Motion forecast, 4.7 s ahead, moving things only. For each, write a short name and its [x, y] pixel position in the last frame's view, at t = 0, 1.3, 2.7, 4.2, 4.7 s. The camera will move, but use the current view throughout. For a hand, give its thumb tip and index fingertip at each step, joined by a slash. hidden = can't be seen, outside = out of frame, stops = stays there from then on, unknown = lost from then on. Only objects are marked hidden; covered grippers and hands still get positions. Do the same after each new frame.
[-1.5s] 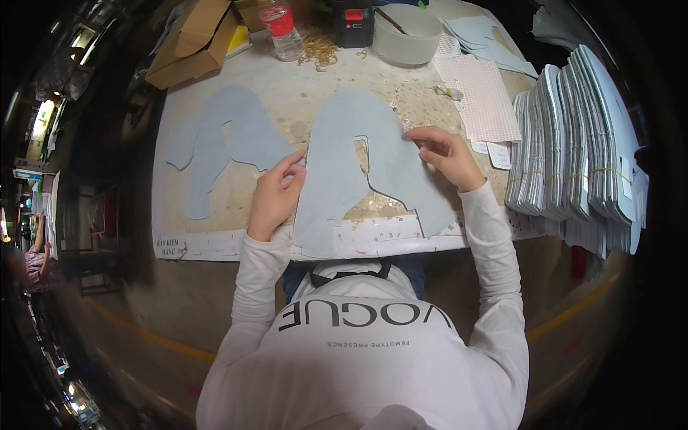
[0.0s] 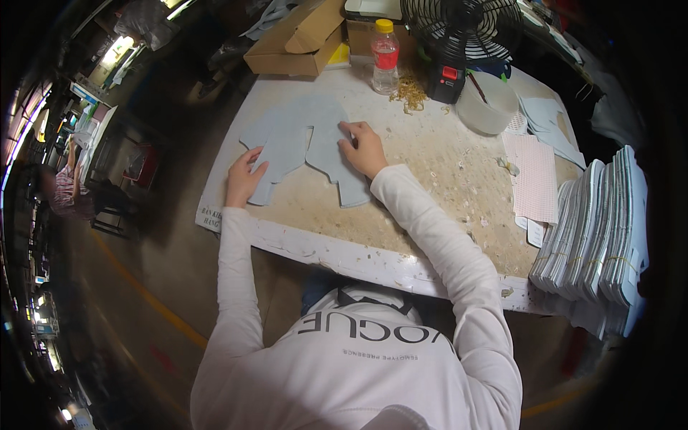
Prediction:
pink patterned paper sheet: hidden [514, 174] [327, 90] [345, 76] [345, 76]
white leather shoe upper piece: [550, 127] [550, 127] [550, 127] [563, 166] [423, 202]
left hand: [266, 164]/[259, 147] [411, 195]/[425, 178] [301, 110]/[300, 108] [436, 163]/[435, 123] [411, 152]/[429, 142]
right hand: [339, 142]/[341, 122] [538, 170]/[550, 156] [439, 146]/[438, 139] [613, 125]/[620, 129] [454, 150]/[450, 134]

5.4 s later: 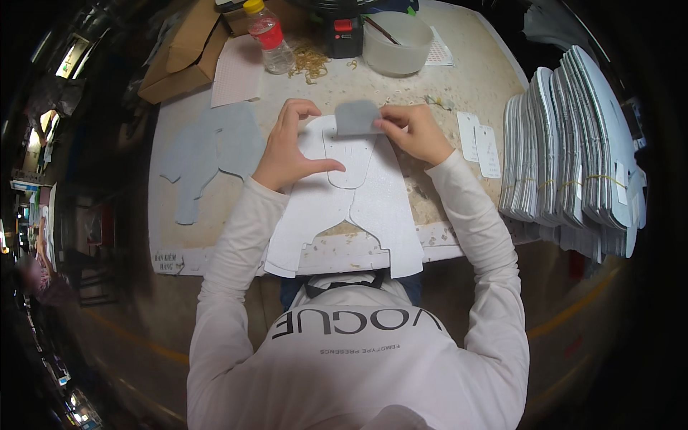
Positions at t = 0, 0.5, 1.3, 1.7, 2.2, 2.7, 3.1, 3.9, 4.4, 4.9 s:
white leather shoe upper piece: [371, 188] [371, 188] [371, 188] [371, 188] [371, 188] [371, 188] [371, 188] [345, 155] [420, 79] [360, 157]
white leather shoe upper piece: hidden hidden hidden [291, 168] [291, 168] [291, 168] [291, 168] [291, 168] [337, 155] [288, 180]
small shoe tongue piece: [358, 118] [409, 85] [336, 146] [266, 113] [178, 153] [176, 156] [178, 151] [171, 158] stops
small shoe tongue piece: [346, 161] [346, 130] [336, 152] [270, 116] [179, 156] [177, 159] hidden hidden hidden hidden
left hand: [342, 159]/[326, 119] [331, 152]/[332, 140] [329, 133]/[336, 122] [262, 109]/[253, 88] [171, 147]/[167, 144] [178, 157]/[170, 160] [191, 157]/[163, 141] [285, 119]/[283, 115] [314, 150]/[314, 126] [282, 131]/[282, 114]
right hand: [378, 126]/[374, 120] [427, 82]/[419, 80] [352, 136]/[349, 112] [369, 125]/[361, 110] [373, 129]/[363, 121] [377, 122]/[368, 115] [388, 111]/[380, 104] [372, 136]/[382, 120] [495, 65]/[495, 43] [401, 114]/[390, 99]

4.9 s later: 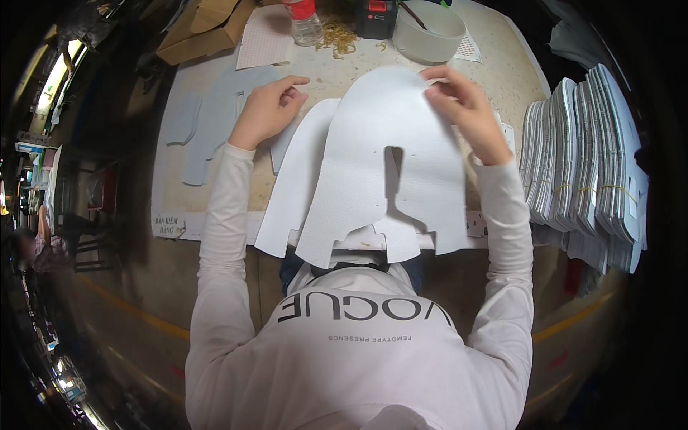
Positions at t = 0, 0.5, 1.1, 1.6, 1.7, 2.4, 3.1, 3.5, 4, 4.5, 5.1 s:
white leather shoe upper piece: [392, 127] [369, 139] [339, 138] [333, 133] [322, 135] [282, 226] stops
white leather shoe upper piece: [304, 150] [304, 150] [386, 76] [467, 105] [446, 103] [375, 145] [376, 167] [374, 170] [372, 167] [364, 152] [360, 156]
left hand: [305, 100]/[306, 84] [353, 134]/[347, 120] [323, 120]/[320, 124] [333, 90]/[347, 101] [334, 91]/[347, 102] [329, 83]/[339, 87] [355, 109]/[380, 137] [358, 115]/[376, 148] [358, 113]/[379, 142] [351, 102]/[368, 120] [346, 103]/[367, 118]
right hand: [430, 97]/[420, 81] [400, 102]/[393, 98] [418, 58]/[415, 45] [554, 109]/[554, 75] [523, 92]/[514, 63] [392, 115]/[389, 113] [396, 113]/[371, 137] [401, 118]/[378, 153] [394, 111]/[368, 148] [392, 111]/[370, 118] [392, 118]/[365, 149]

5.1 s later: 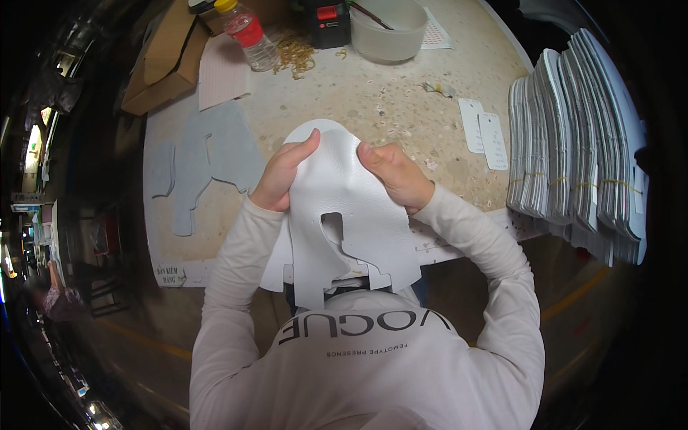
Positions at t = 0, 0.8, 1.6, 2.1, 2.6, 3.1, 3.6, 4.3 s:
white leather shoe upper piece: [335, 185] [334, 163] [336, 156] [343, 163] [343, 165] [343, 157] stops
left hand: [311, 130]/[337, 140] [312, 113]/[316, 121] [327, 101]/[323, 118] [330, 101]/[326, 117] [330, 100]/[325, 116] [345, 107]/[353, 114] [344, 131]/[346, 121] [330, 220]/[326, 207]
right hand: [360, 141]/[339, 178] [340, 141]/[347, 147] [341, 164]/[340, 155] [377, 231]/[373, 225] [415, 301]/[418, 308] [426, 216]/[413, 223] [333, 116]/[333, 118] [333, 105]/[342, 122]

